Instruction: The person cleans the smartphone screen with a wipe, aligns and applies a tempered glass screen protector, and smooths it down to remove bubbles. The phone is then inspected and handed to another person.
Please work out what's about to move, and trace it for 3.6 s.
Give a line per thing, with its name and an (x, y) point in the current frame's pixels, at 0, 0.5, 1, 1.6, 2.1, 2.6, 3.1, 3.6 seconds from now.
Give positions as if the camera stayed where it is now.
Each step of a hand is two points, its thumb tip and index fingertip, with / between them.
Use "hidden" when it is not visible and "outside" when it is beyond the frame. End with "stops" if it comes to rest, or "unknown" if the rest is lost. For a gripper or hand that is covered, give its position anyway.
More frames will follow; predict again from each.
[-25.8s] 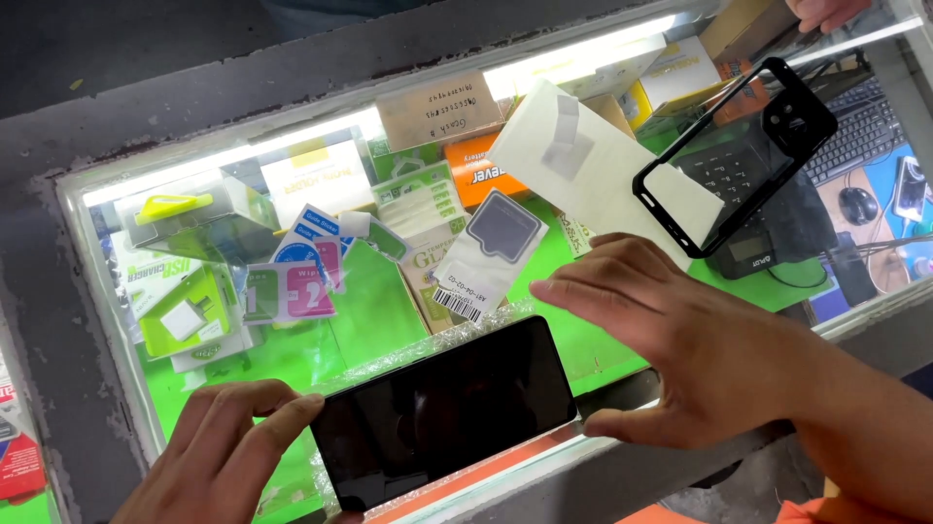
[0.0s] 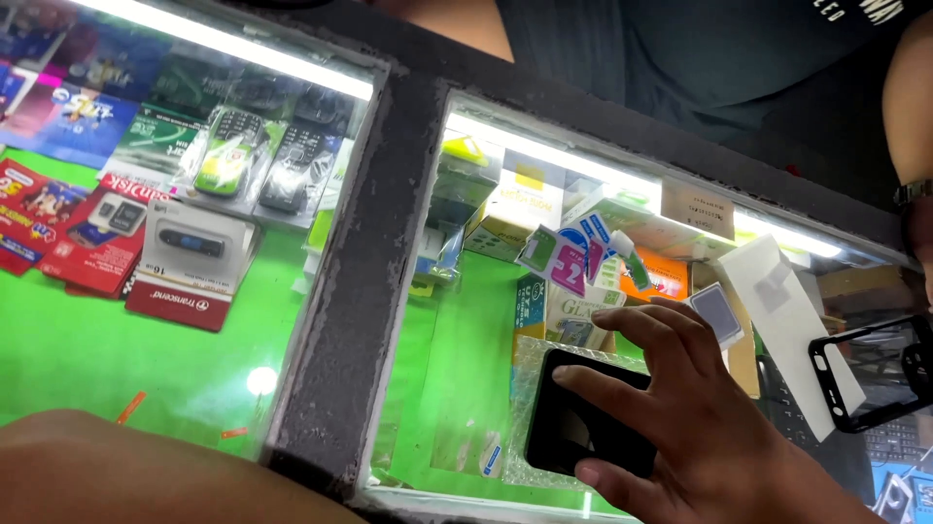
black smartphone: (605, 421) (622, 431) (618, 424) (581, 411) (586, 378) (576, 370) (571, 352) (563, 343)
right hand: (588, 473)/(565, 380) (603, 505)/(617, 348) (638, 494)/(637, 386) (599, 463)/(620, 354) (662, 452)/(645, 343) (670, 391)/(621, 357) (623, 493)/(579, 357) (578, 505)/(576, 350)

